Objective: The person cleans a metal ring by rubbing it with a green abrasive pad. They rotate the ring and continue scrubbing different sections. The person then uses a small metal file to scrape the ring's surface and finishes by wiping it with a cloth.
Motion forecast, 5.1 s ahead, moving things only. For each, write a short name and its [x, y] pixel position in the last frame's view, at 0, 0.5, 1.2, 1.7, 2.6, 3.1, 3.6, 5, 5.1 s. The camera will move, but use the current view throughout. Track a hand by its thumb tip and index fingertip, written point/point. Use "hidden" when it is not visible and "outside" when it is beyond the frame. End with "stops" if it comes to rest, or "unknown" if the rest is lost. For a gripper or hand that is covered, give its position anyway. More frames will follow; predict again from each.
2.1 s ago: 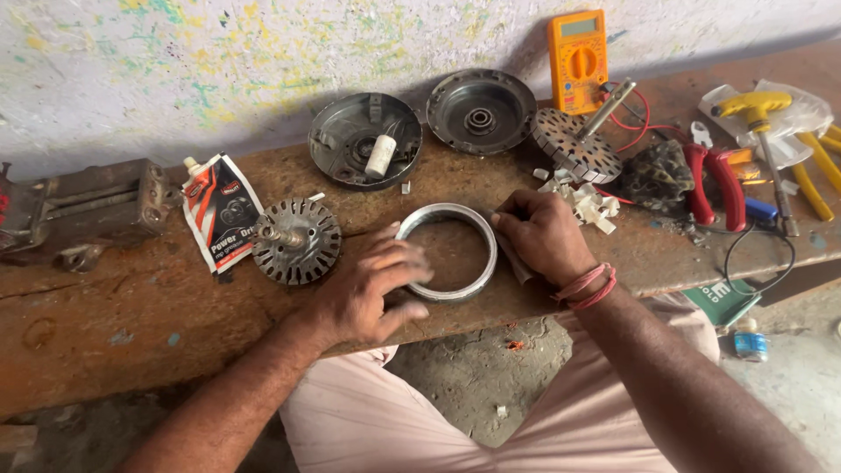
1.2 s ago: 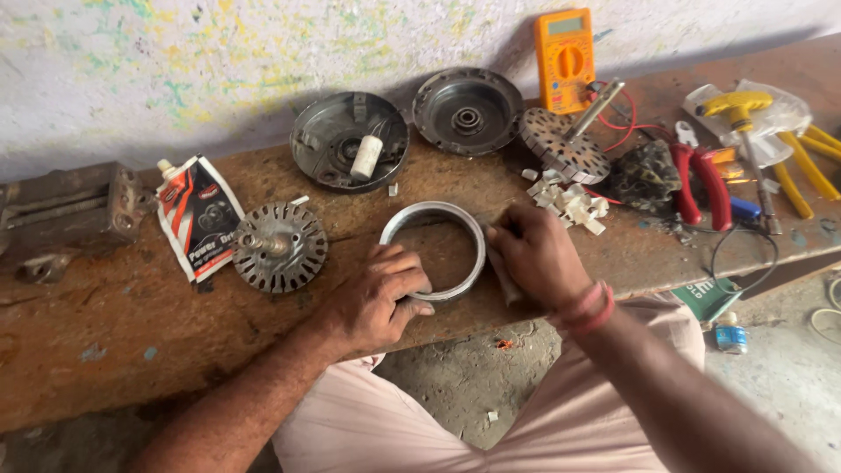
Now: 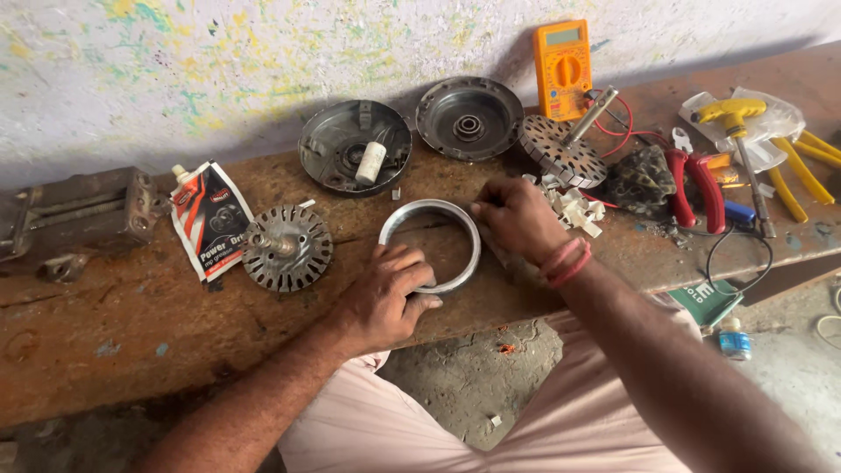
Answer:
folded dark abrasive strip: [494, 244] [489, 242] [486, 278] [486, 277] [488, 246] [482, 250] [483, 240] [500, 264] [495, 275]
left hand: [437, 303]/[427, 292] [439, 299]/[427, 287] [437, 297]/[428, 283] [435, 298]/[427, 283] [449, 298]/[436, 283] [445, 293]/[430, 280] [443, 293]/[432, 281] [476, 299]/[476, 284] [475, 309]/[476, 293]
right hand: [476, 205]/[482, 203] [470, 203]/[477, 204] [480, 238]/[487, 238] [479, 235]/[486, 234] [469, 214]/[474, 213] [464, 206]/[471, 207] [462, 205]/[465, 209] [498, 275]/[510, 248] [482, 303]/[483, 288]

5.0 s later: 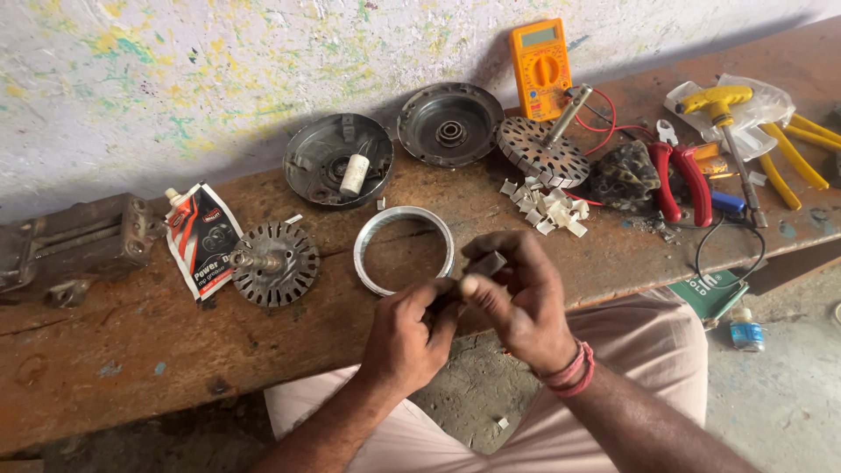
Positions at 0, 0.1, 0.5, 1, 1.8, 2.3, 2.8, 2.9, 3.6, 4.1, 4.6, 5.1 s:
folded dark abrasive strip: [476, 273] [471, 284] [475, 294] [471, 286] [447, 292] [493, 268] [466, 278] [466, 279] [455, 241] [468, 254] [465, 295] [458, 280]
left hand: [455, 308]/[454, 294] [454, 318]/[455, 302] [452, 328]/[442, 292] [452, 308]/[442, 312] [426, 321]/[439, 294] [425, 310]/[412, 272] [435, 299]/[413, 289] [432, 300]/[414, 288] [432, 301]/[413, 291] [450, 292]/[425, 277] [431, 302]/[415, 286] [427, 301]/[410, 290]
right hand: [472, 285]/[483, 257] [456, 315]/[458, 298] [450, 304]/[456, 307] [463, 282]/[468, 292] [454, 322]/[447, 307] [476, 229]/[477, 234] [456, 242]/[463, 241] [456, 240]/[465, 238] [435, 213]/[446, 210] [446, 222]/[456, 220] [454, 246]/[465, 246] [449, 231]/[456, 233]

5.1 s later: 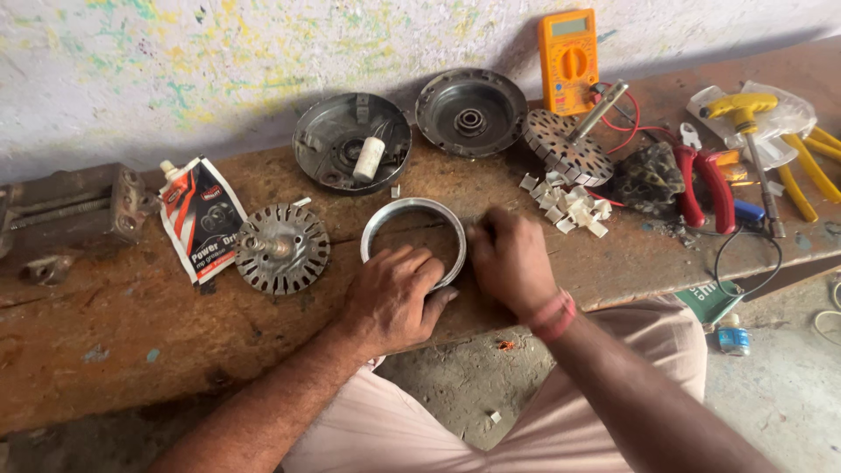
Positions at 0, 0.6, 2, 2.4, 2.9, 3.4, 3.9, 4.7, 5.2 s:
folded dark abrasive strip: [478, 276] [472, 247] [475, 271] [478, 295] [497, 233] [519, 257] [489, 266] [484, 251] [483, 264]
left hand: [448, 295]/[431, 284] [452, 294]/[434, 282] [451, 294]/[433, 279] [442, 294]/[428, 282] [453, 293]/[424, 286] [439, 303]/[427, 286] [466, 288]/[443, 283] [460, 293]/[443, 282] [459, 291]/[442, 279]
right hand: [472, 225]/[478, 227] [458, 204]/[470, 207] [470, 222]/[479, 227] [471, 244]/[478, 247] [481, 186]/[486, 186] [503, 213]/[511, 213] [478, 227]/[486, 224] [468, 219]/[475, 219] [471, 225]/[479, 225]

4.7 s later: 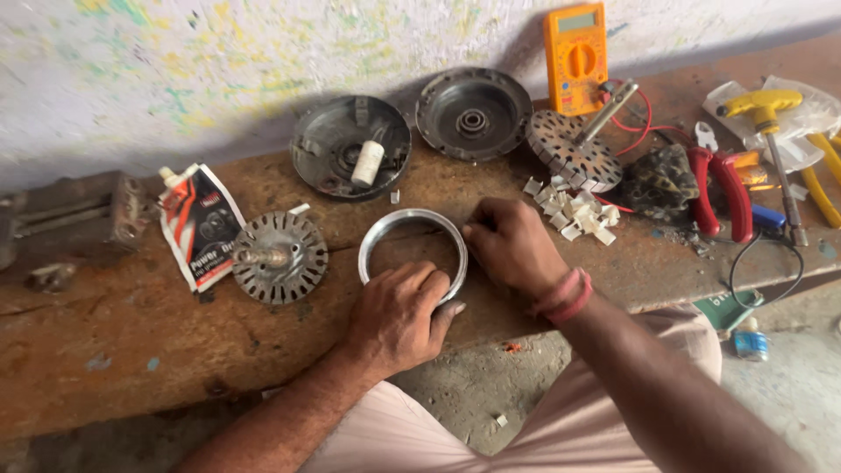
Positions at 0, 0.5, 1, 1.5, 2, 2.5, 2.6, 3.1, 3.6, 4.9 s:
silver metal ring: [413, 258] [411, 260] [411, 260] [408, 258] [410, 262] [411, 261] [404, 262] [399, 273] [396, 272] [389, 263]
folded dark abrasive strip: [481, 264] [479, 279] [501, 274] [477, 267] [478, 276] [514, 266] [509, 260] hidden hidden [521, 275]
left hand: [455, 310]/[437, 299] [454, 307]/[436, 295] [453, 303]/[432, 297] [453, 307]/[437, 293] [451, 309]/[435, 297] [469, 306]/[439, 296] [457, 299]/[436, 292] [420, 319]/[402, 304] [417, 319]/[400, 302] [402, 305]/[388, 298]
right hand: [464, 231]/[471, 230] [466, 238]/[475, 237] [487, 230]/[494, 230] [466, 236]/[470, 230] [467, 238]/[474, 235] [504, 229]/[508, 218] [501, 230]/[510, 210] [464, 267]/[461, 214] [457, 256]/[457, 227] [680, 192]/[719, 187]

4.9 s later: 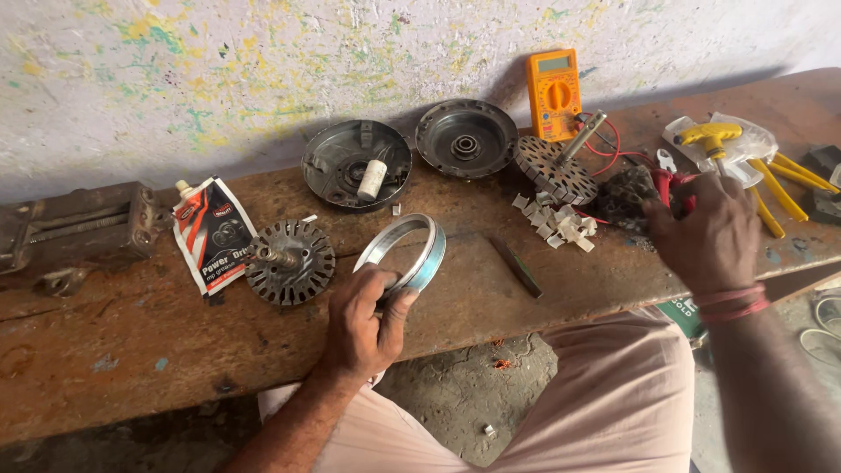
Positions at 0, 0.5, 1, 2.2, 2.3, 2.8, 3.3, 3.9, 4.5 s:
silver metal ring: [401, 256] [396, 246] [401, 233] [395, 240] [395, 238] [393, 235] [393, 224] [415, 271] [411, 266]
red-handled cutting pliers: [674, 188] [700, 180] [510, 235] [477, 243] [476, 242] [468, 262] [498, 245] [705, 191] [701, 190]
left hand: [412, 292]/[399, 288] [404, 271]/[394, 275] [399, 243]/[386, 261] [395, 253]/[385, 267] [394, 251]/[383, 267] [392, 247]/[382, 261] [399, 242]/[386, 251] [453, 319]/[432, 309] [448, 315]/[431, 307]
right hand: [645, 205]/[676, 201] [719, 188]/[704, 181] [510, 269]/[510, 245] [482, 281]/[509, 278] [481, 280]/[506, 279] [480, 264]/[460, 274] [504, 269]/[481, 263] [713, 206]/[724, 202] [658, 201]/[671, 194]

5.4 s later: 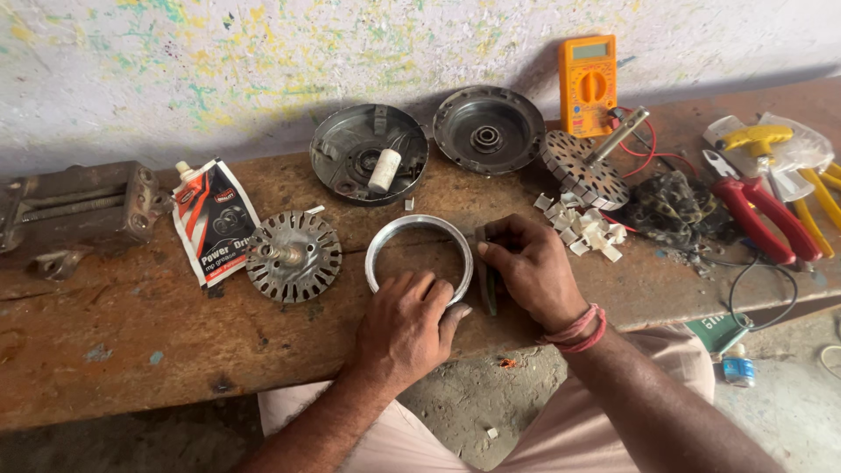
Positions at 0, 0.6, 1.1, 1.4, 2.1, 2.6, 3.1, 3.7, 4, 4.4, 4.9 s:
folded dark abrasive strip: [488, 277] [492, 300] [488, 296] [482, 274] [484, 295] [484, 307] [487, 305] [482, 294] [481, 288] [483, 276] [488, 309]
left hand: [463, 313]/[444, 300] [461, 316]/[446, 298] [460, 316]/[443, 299] [456, 312]/[440, 300] [456, 314]/[442, 300] [452, 315]/[442, 298] [457, 314]/[443, 296] [460, 315]/[445, 300] [458, 312]/[442, 297] [481, 313]/[445, 287] [450, 324]/[434, 314]
right hand: [481, 249]/[482, 235] [481, 254]/[487, 256] [478, 253]/[483, 251] [465, 235]/[472, 235] [475, 255]/[479, 253] [475, 261]/[481, 258] [472, 258]/[479, 256] [474, 249]/[481, 248] [463, 240]/[469, 237] [468, 237]/[472, 232] [481, 262]/[488, 259]

